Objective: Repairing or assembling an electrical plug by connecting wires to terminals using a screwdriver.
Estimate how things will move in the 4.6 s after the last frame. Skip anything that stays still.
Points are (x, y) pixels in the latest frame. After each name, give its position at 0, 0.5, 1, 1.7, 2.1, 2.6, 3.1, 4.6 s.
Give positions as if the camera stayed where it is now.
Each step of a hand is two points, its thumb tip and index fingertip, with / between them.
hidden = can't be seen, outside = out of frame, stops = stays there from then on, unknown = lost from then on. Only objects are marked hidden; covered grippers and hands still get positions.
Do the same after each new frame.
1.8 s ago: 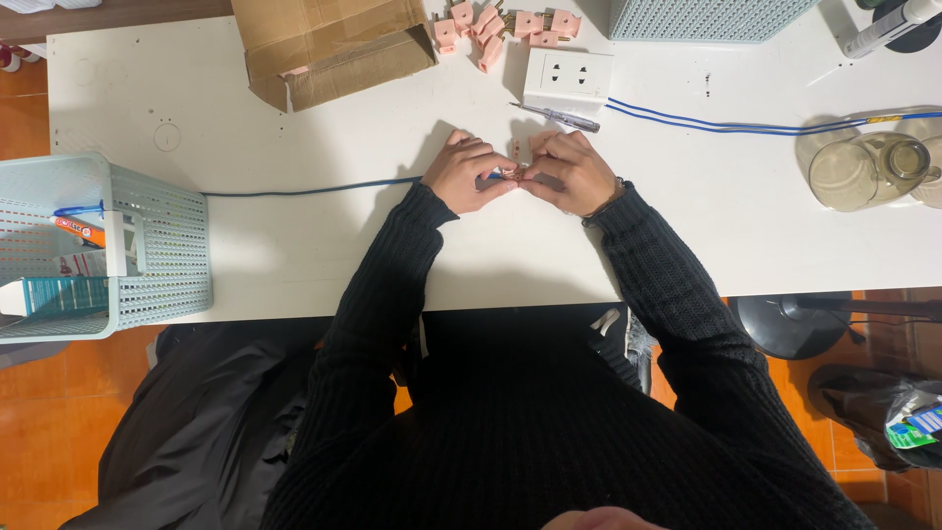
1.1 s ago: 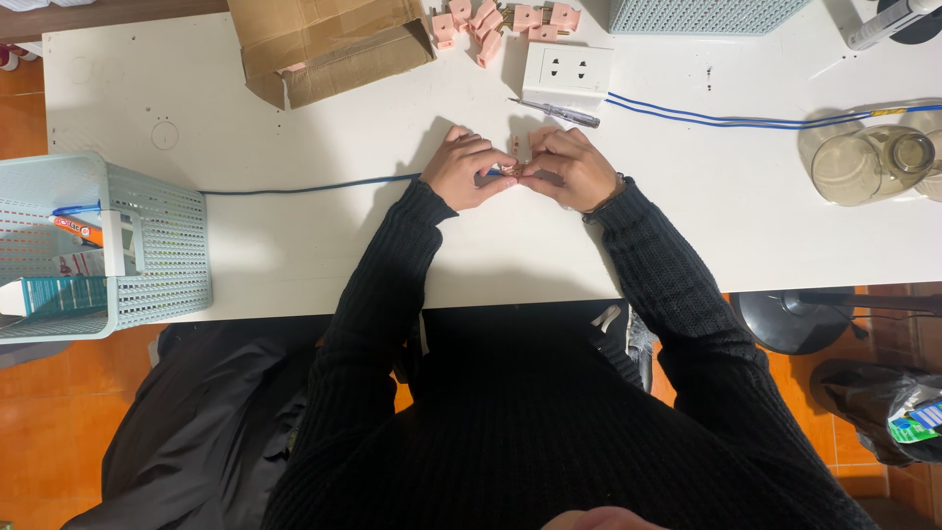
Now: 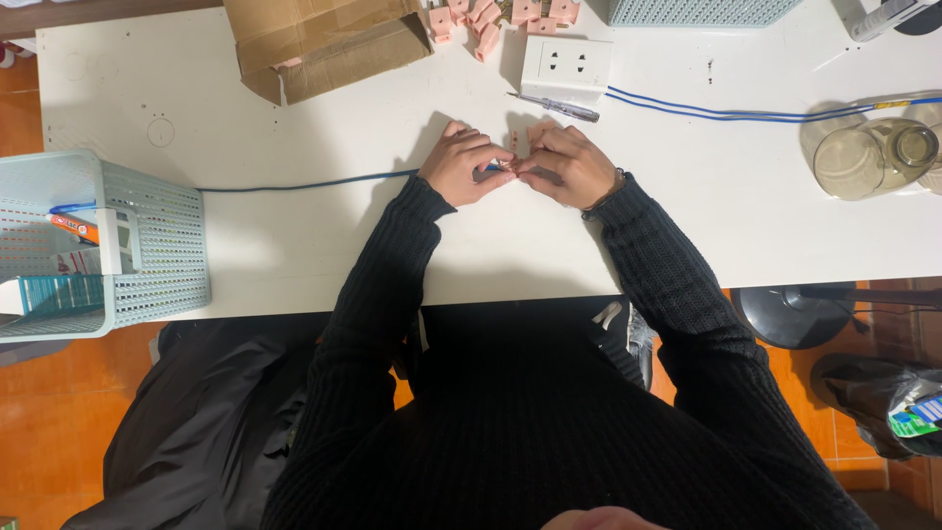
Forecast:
right hand: (515, 175)/(520, 167) (516, 174)/(520, 169) (518, 174)/(523, 168) (519, 176)/(525, 168) (519, 175)/(525, 168) (519, 175)/(524, 167) (519, 176)/(521, 170) (534, 164)/(537, 154)

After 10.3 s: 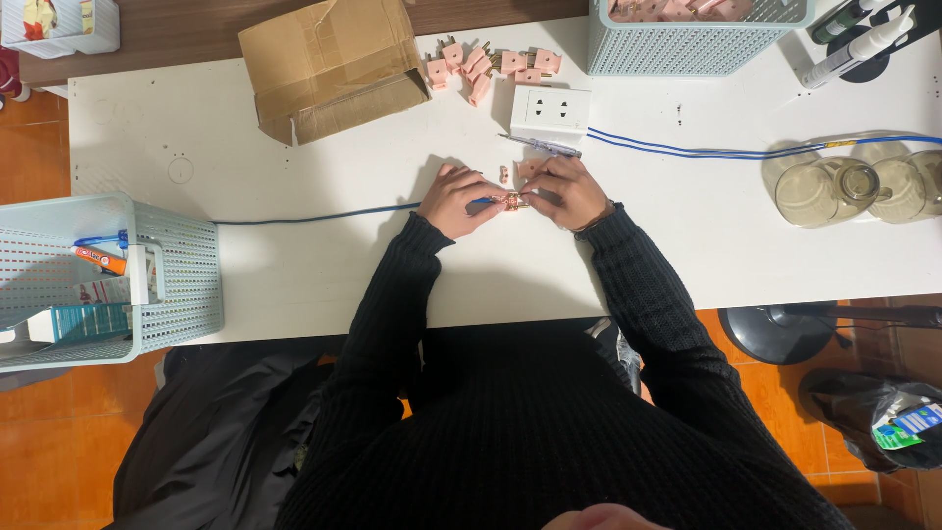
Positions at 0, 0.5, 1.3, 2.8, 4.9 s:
dark blue cable: (319, 218) (320, 218) (321, 218) (321, 218) (287, 218)

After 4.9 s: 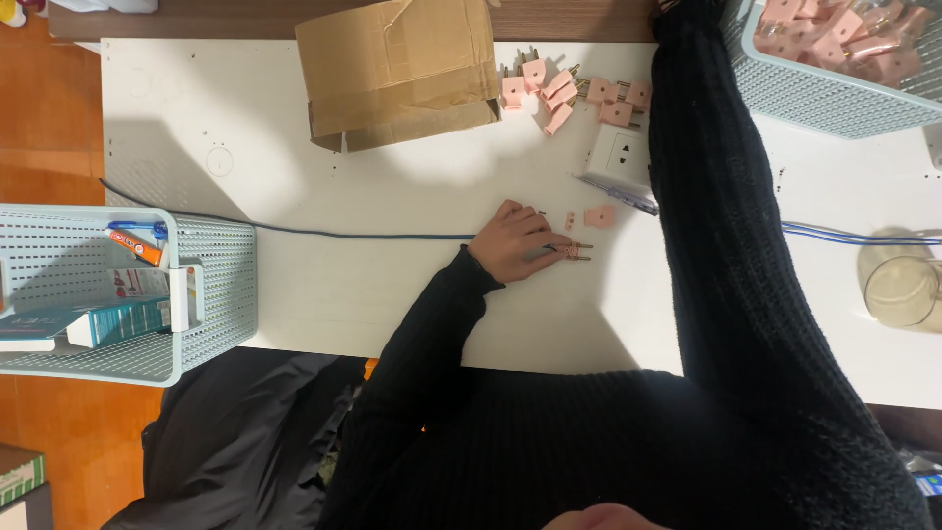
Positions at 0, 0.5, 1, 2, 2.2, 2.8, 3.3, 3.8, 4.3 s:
dark blue cable: (331, 236) (329, 235) (334, 234) (364, 239) stops

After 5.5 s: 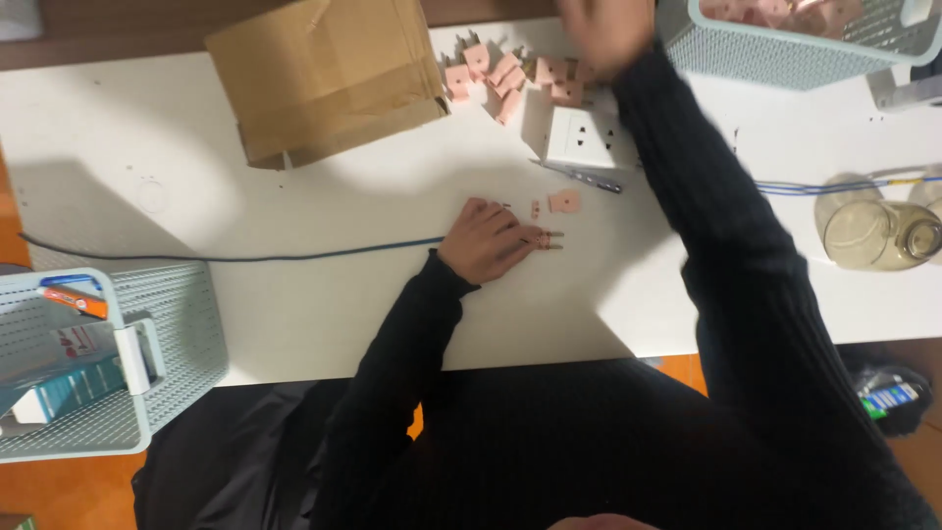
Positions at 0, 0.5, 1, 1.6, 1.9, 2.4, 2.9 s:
dark blue cable: (294, 258) (282, 260) (298, 260) (317, 263) (321, 256) (340, 262) (348, 259)

